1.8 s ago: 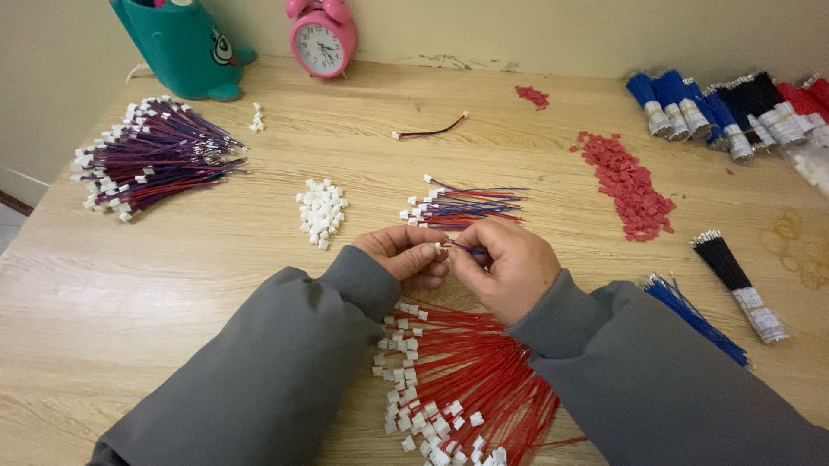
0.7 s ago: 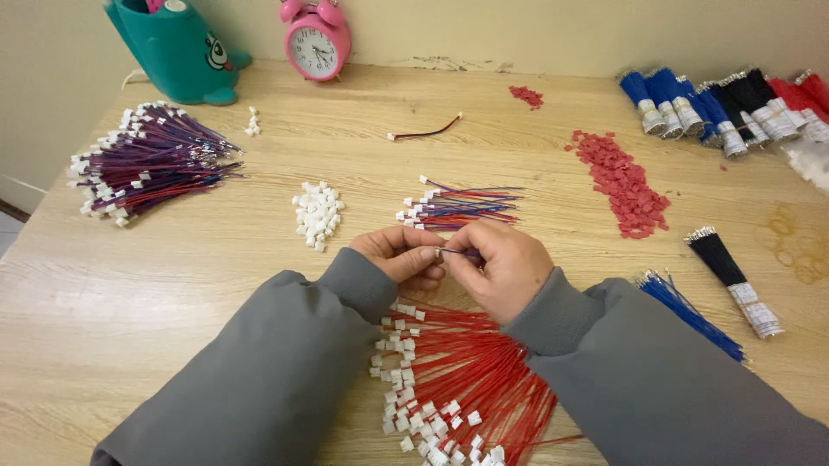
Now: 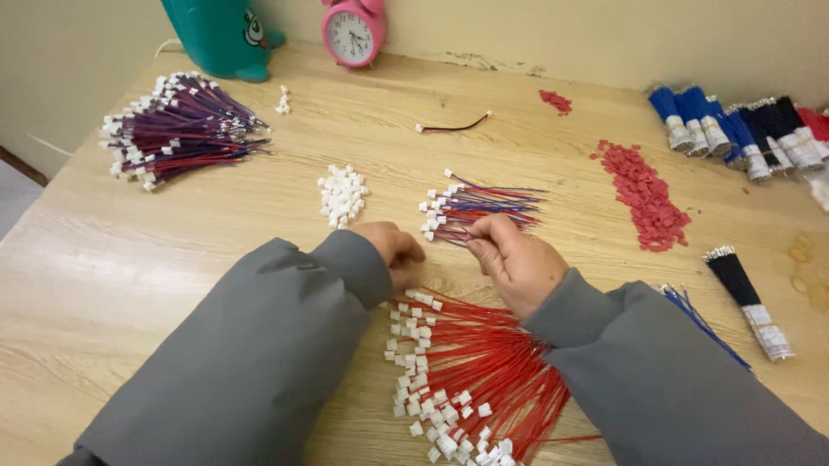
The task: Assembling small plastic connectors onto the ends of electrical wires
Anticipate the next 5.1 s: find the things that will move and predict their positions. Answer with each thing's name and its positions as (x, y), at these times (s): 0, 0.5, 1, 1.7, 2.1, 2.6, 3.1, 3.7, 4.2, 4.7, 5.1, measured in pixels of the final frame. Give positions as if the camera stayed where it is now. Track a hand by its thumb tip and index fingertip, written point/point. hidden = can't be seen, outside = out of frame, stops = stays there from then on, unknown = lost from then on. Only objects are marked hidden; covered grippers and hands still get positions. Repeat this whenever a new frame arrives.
bunch of blue wires: hidden hidden hidden hidden hidden hidden hidden (679, 314) (723, 307) outside outside
red wire with white connector: (443, 295) (449, 282) (465, 263) (460, 256) (462, 258) (458, 258) (468, 241) hidden hidden hidden hidden
single blue wire: hidden (469, 255) (481, 241) (468, 247) (469, 248) (463, 254) (479, 247) (486, 258) stops
left hand: (416, 278)/(421, 257) (421, 268)/(428, 264) (429, 247)/(443, 240) (442, 249)/(451, 237) (440, 249)/(450, 240) (443, 248)/(451, 242) (438, 238)/(439, 214) (445, 260)/(455, 243) stops
right hand: (475, 245)/(469, 242) (472, 272)/(469, 260) (491, 250)/(488, 245) (480, 256)/(478, 256) (476, 255)/(474, 256) (463, 258)/(467, 262) (545, 223)/(548, 206) (658, 348)/(682, 320) (719, 320)/(732, 313) outside outside

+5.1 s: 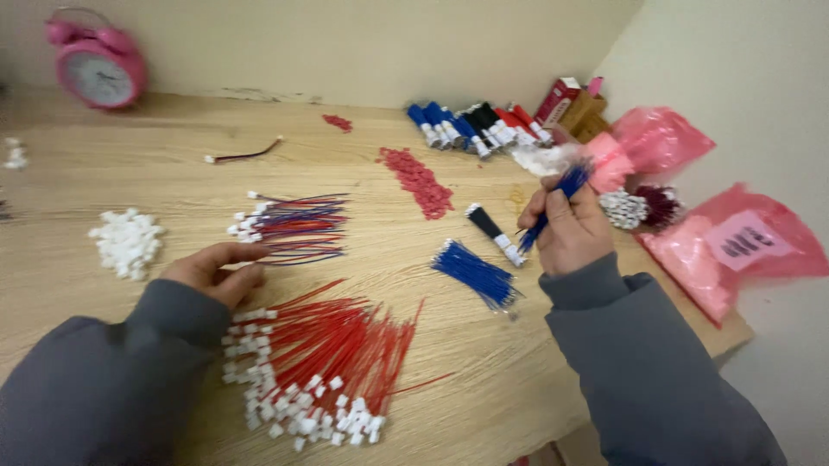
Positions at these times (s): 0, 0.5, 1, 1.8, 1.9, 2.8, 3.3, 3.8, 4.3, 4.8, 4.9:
bunch of blue wires: (554, 205) (408, 227) (289, 256) (303, 258) (301, 260) (304, 262) (294, 283) (297, 271) (303, 249) stops
red wire with white connector: (308, 294) (308, 294) (304, 297) (297, 301) (297, 302) (303, 315) (290, 326) (298, 314) (307, 301) (274, 271) (275, 271)
left hand: (258, 273)/(266, 258) (258, 270)/(259, 250) (262, 240)/(260, 190) (272, 319)/(266, 293) (273, 324)/(274, 307) (248, 299)/(254, 285) (246, 336)/(242, 319) (261, 319)/(265, 307) (272, 301)/(276, 291) (270, 276)/(270, 265) (270, 276)/(270, 266)
right hand: (555, 193)/(547, 185) (395, 231)/(387, 236) (275, 270)/(278, 267) (288, 266)/(291, 264) (291, 271)/(294, 269) (300, 274)/(305, 281) (288, 294)/(287, 302) (284, 281)/(290, 284) (286, 262)/(290, 264) (280, 270)/(282, 263) (276, 269)/(282, 262)

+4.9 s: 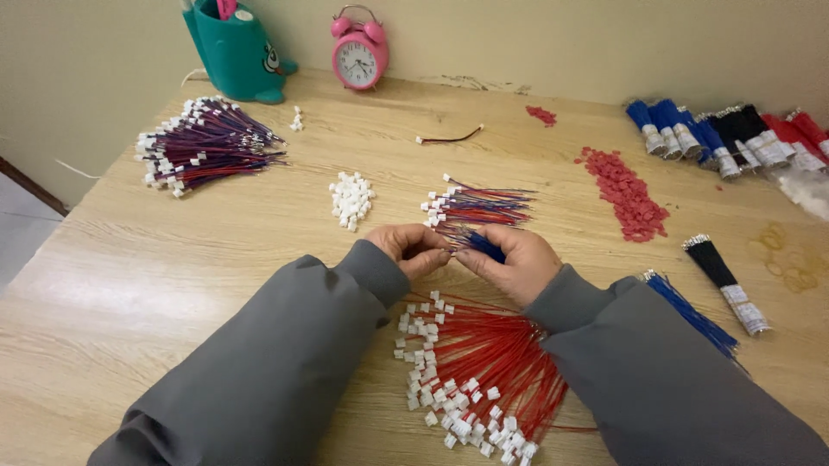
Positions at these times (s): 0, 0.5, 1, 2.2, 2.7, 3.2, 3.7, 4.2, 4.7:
bunch of blue wires: (483, 246) (485, 239) (482, 242) (496, 220) (480, 248) (482, 248) (478, 253) (481, 245) (482, 256)
red wire with white connector: hidden hidden hidden (470, 301) (461, 273) (468, 285) (457, 263) (461, 271) (456, 267)
left hand: (446, 256)/(448, 248) (435, 242)/(441, 242) (438, 239)/(446, 241) (438, 293)/(440, 271) (432, 269)/(445, 260) (441, 277)/(449, 266) (450, 258)/(448, 249) (446, 257)/(444, 253) (438, 254)/(442, 243)
right hand: (456, 252)/(461, 247) (474, 248)/(476, 240) (470, 253)/(470, 245) (490, 219)/(486, 223) (462, 252)/(465, 257) (464, 250)/(468, 256) (457, 257)/(459, 262) (454, 251)/(461, 253) (463, 267)/(469, 268)

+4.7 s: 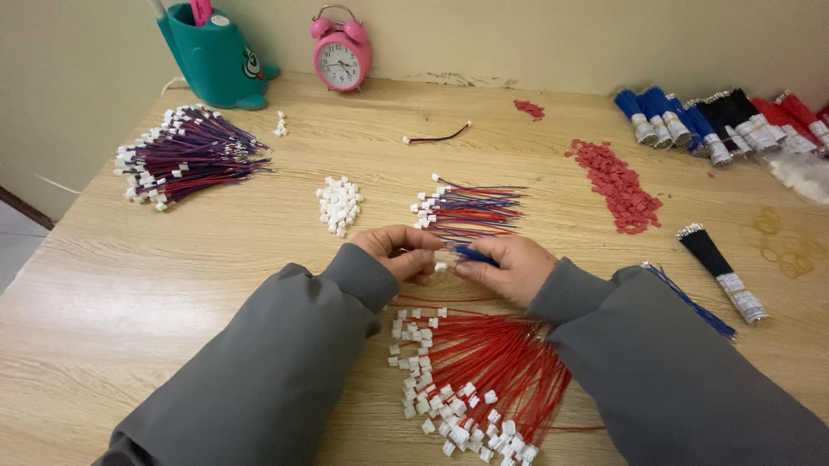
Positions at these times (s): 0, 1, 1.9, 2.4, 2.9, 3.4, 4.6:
red wire with white connector: (449, 268) (466, 271) (466, 276) (463, 273) (449, 264) (450, 262) (454, 247)
red wire with white connector: (447, 300) (447, 300) (447, 300) (447, 300) (447, 300) (447, 300) (468, 287)
left hand: (430, 255)/(434, 245) (436, 254)/(440, 247) (439, 254)/(438, 247) (437, 253)/(438, 247) (438, 250)/(438, 244) (441, 246)/(444, 241) (447, 242)/(447, 234)
right hand: (457, 268)/(462, 269) (460, 254)/(467, 256) (463, 257)/(467, 252) (466, 260)/(471, 255) (461, 257)/(465, 254) (459, 256)/(462, 250) (459, 246)/(466, 260)

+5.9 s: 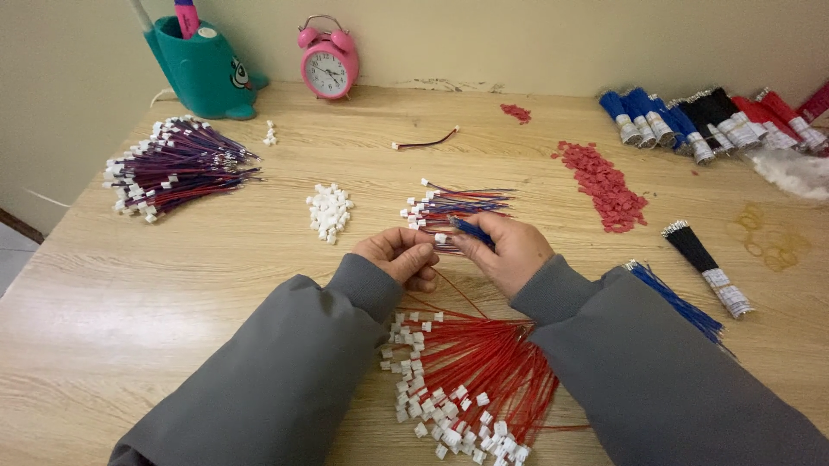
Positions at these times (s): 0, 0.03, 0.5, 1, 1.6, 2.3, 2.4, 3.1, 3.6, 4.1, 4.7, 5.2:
bunch of blue wires: (473, 232) (473, 232) (459, 245) (469, 235) (466, 241) (464, 242) (465, 243) (459, 248) (513, 189) (464, 238) (459, 250) (465, 241)
red wire with white connector: (448, 239) (447, 245) (441, 255) (437, 248) (438, 252) (439, 257) (440, 257) (441, 258) (451, 268) (451, 268) hidden hidden
red wire with white connector: (459, 290) (459, 290) (462, 286) (434, 306) (434, 306) (434, 306) (434, 306) (434, 306) (434, 306) (437, 305) (452, 276) (441, 264)
left hand: (429, 247)/(433, 245) (429, 247)/(433, 243) (435, 247)/(435, 245) (426, 251)/(433, 232) (423, 242)/(431, 236) (427, 249)/(430, 232) (427, 248)/(431, 232) (430, 250)/(429, 234) (422, 238)/(419, 222) (405, 294)/(407, 281) (432, 262)/(432, 254) (429, 254)/(432, 248)
right hand: (456, 239)/(458, 231) (457, 238)/(458, 231) (449, 254)/(449, 256) (447, 246)/(451, 244) (451, 251)/(454, 249) (455, 258)/(461, 250) (456, 256)/(460, 250) (451, 260)/(455, 255) (501, 188)/(492, 195) (459, 246)/(454, 249) (439, 258)/(442, 261) (443, 253)/(446, 248)

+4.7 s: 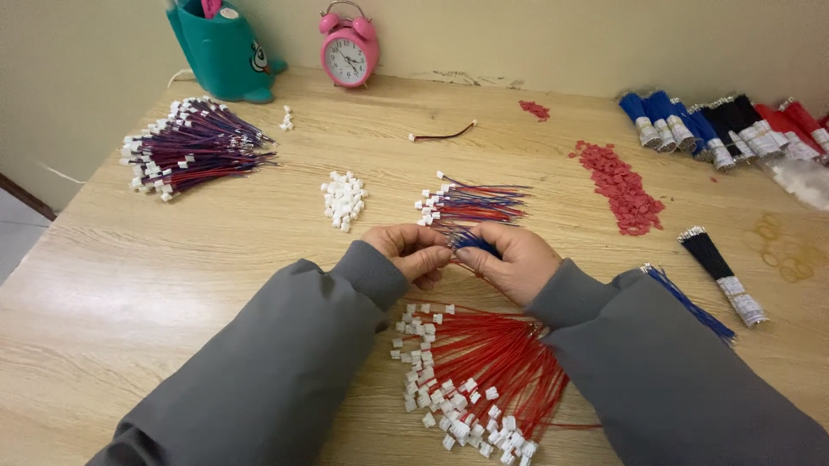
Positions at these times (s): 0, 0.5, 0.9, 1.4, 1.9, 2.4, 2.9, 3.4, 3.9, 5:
bunch of blue wires: (475, 243) (482, 235) (481, 238) (481, 242) (477, 241) (480, 238) (486, 227) (529, 191) (497, 259) (488, 240)
red wire with white connector: (468, 269) (457, 256) (458, 255) (462, 255) (462, 254) (461, 251) (465, 249) (490, 292) (484, 297) (471, 265)
left hand: (446, 254)/(446, 246) (444, 246)/(446, 241) (441, 247)/(449, 239) (444, 248)/(450, 237) (444, 249)/(451, 239) (446, 246)/(450, 237) (443, 244)/(444, 239) (445, 247)/(443, 232) (462, 290)/(460, 276) (399, 287)/(399, 276)
right hand: (455, 250)/(457, 254) (460, 245)/(462, 241) (465, 247)/(469, 247) (472, 247)/(477, 251) (468, 248)/(473, 251) (468, 247)/(474, 250) (477, 229)/(476, 235) (515, 195)/(512, 211) (484, 273)/(485, 266) (476, 247)/(478, 248)

